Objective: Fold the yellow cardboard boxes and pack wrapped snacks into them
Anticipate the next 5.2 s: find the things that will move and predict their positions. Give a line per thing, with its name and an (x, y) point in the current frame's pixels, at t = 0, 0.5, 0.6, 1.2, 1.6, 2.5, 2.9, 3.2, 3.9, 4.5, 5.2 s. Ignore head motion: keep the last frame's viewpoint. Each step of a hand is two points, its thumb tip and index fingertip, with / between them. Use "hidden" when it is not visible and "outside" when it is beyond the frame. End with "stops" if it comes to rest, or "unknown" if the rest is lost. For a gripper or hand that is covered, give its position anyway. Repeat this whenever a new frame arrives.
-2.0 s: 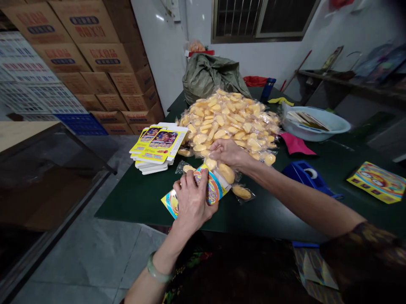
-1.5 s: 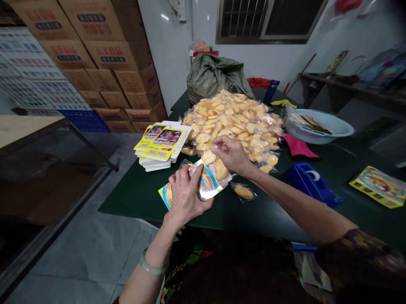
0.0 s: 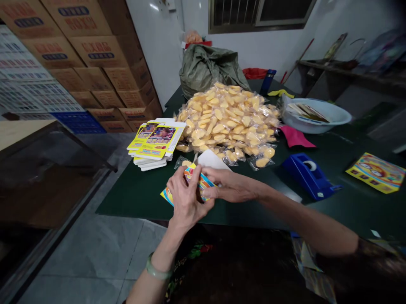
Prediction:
yellow printed snack box: (193, 184) (197, 181) (200, 182) (201, 183) (194, 181) (207, 177) (200, 176) (195, 183) (198, 187) (196, 186) (195, 189)
wrapped yellow snack: (240, 189) (240, 190) (248, 179) hidden hidden hidden hidden hidden hidden hidden hidden
wrapped yellow snack: hidden hidden hidden hidden hidden (214, 166) (198, 167) (196, 174) (196, 177) hidden hidden
left hand: (208, 193)/(198, 164) (210, 190)/(195, 163) (212, 190)/(201, 162) (211, 193)/(195, 165) (204, 191)/(184, 164) (226, 183)/(204, 161) (216, 179)/(181, 167) (192, 183)/(173, 169) (176, 181)/(184, 176) (176, 180)/(180, 180) (182, 186)/(184, 186)
right hand: (203, 193)/(195, 181) (236, 182)/(244, 185) (244, 174)/(247, 177) (225, 169)/(215, 172) (214, 177)/(214, 166) (223, 161)/(219, 164) (207, 172)/(206, 176) (202, 183)/(206, 183) (211, 174)/(210, 170) (214, 180)/(211, 177) (212, 185)/(209, 184)

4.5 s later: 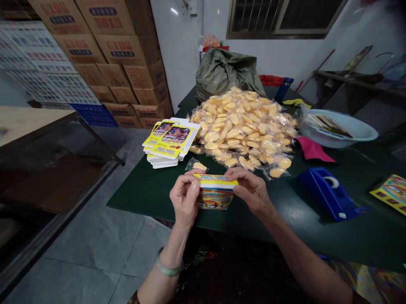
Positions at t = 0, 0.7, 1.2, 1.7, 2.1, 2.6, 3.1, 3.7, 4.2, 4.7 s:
yellow printed snack box: (215, 191) (214, 193) (219, 192) (219, 188) (226, 183) (228, 182) (229, 184) (228, 183) (226, 182) (222, 183)
left hand: (195, 182)/(198, 182) (201, 189)/(203, 189) (217, 194)/(223, 187) (219, 189)/(219, 180) (227, 182)/(225, 175) (227, 182)/(226, 175) (226, 181)/(225, 173) (227, 182)/(225, 179) (228, 186)/(221, 182) (219, 187)/(219, 184)
right hand: (235, 186)/(230, 183) (231, 192)/(230, 190) (231, 194)/(229, 187) (236, 192)/(233, 184) (356, 189)/(361, 197) (357, 198)/(365, 199) (359, 209)/(367, 213) (263, 197)/(272, 172) (229, 181)/(240, 164) (226, 178)/(231, 166)

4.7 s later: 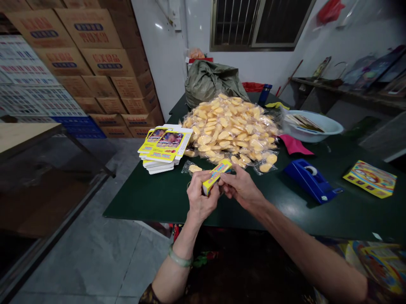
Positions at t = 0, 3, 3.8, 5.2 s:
yellow printed snack box: (216, 177) hidden hidden (348, 157)
yellow printed snack box: (169, 144) (169, 144) (167, 143) (224, 186)

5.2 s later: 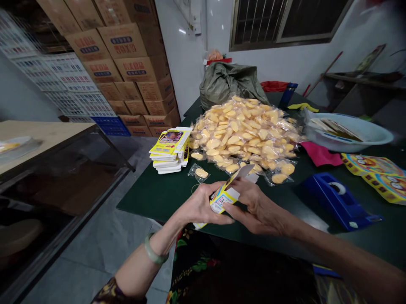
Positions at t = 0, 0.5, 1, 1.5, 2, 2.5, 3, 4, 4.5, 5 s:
yellow printed snack box: (223, 197) (227, 185) (232, 198) (237, 201) (229, 204) (234, 205) (241, 205) (228, 191) (224, 190) (222, 188)
left hand: (234, 219)/(234, 196) (221, 194)/(222, 183) (222, 208)/(213, 182) (218, 192)/(213, 178) (208, 192)/(213, 197) (224, 193)/(226, 192) (238, 210)/(234, 199) (236, 195)/(239, 191) (237, 192)/(238, 187) (237, 191)/(238, 186)
right hand: (224, 203)/(226, 213) (242, 190)/(243, 180) (246, 203)/(246, 188) (255, 200)/(257, 185) (255, 210)/(239, 200) (257, 201)/(248, 196) (261, 215)/(253, 202) (371, 199)/(366, 201) (375, 203)/(382, 208) unknown

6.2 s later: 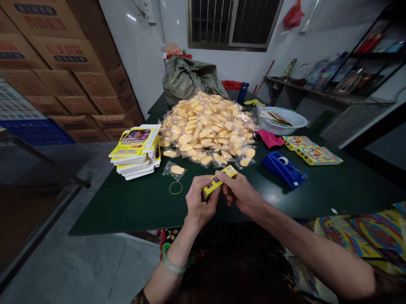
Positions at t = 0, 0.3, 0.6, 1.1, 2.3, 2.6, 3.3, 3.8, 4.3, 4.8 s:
yellow printed snack box: (219, 181) (207, 178) (195, 193) (196, 197) (199, 184) (202, 189) (196, 184) (210, 178) (209, 176) (212, 180)
bunch of wrapped yellow snacks: hidden hidden hidden hidden (227, 158) (221, 171) (213, 174) (207, 177) hidden hidden
bunch of wrapped yellow snacks: hidden hidden hidden hidden hidden hidden (254, 150) (247, 155) (247, 159) (233, 157)
left hand: (218, 188)/(214, 183) (202, 186)/(198, 181) (171, 175)/(168, 179) (211, 214)/(198, 179) (209, 193)/(200, 165) (214, 199)/(209, 169) (209, 190)/(203, 166) (218, 188)/(190, 171) (219, 186)/(204, 164) (224, 189)/(213, 164)
right hand: (216, 173)/(221, 179) (212, 183)/(210, 180) (227, 202)/(218, 189) (211, 177)/(208, 188) (232, 146)/(231, 146) (221, 160)/(218, 162) (216, 178)/(210, 182) (248, 153)/(257, 152) (249, 155)/(252, 157) (237, 152)/(240, 153)

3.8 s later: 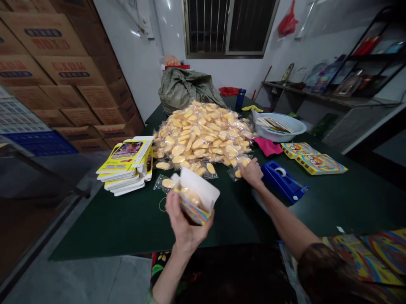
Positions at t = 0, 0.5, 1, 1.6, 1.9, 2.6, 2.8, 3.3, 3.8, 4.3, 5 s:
yellow printed snack box: (195, 199) (196, 196) (200, 199) (203, 207) (194, 195) (188, 209) (188, 209) (187, 213) stops
bunch of wrapped yellow snacks: (242, 166) (240, 171) (218, 176) hidden hidden hidden hidden hidden hidden hidden hidden
left hand: (206, 209)/(171, 193) (208, 205)/(188, 184) (214, 207)/(200, 182) (215, 216)/(208, 198) (214, 200)/(177, 195) (178, 206)/(166, 193) (177, 210)/(168, 199) (170, 204)/(165, 194) (173, 215)/(176, 211) (179, 212)/(175, 206) (174, 222)/(177, 217)
right hand: (243, 164)/(253, 162) (243, 167)/(246, 170) (224, 169)/(227, 170) (219, 206)/(215, 215) (204, 178)/(189, 174) (208, 199)/(202, 194) (206, 206)/(200, 205) (199, 204)/(201, 193) (214, 203)/(203, 202) (209, 208)/(205, 205) (207, 222)/(202, 219)

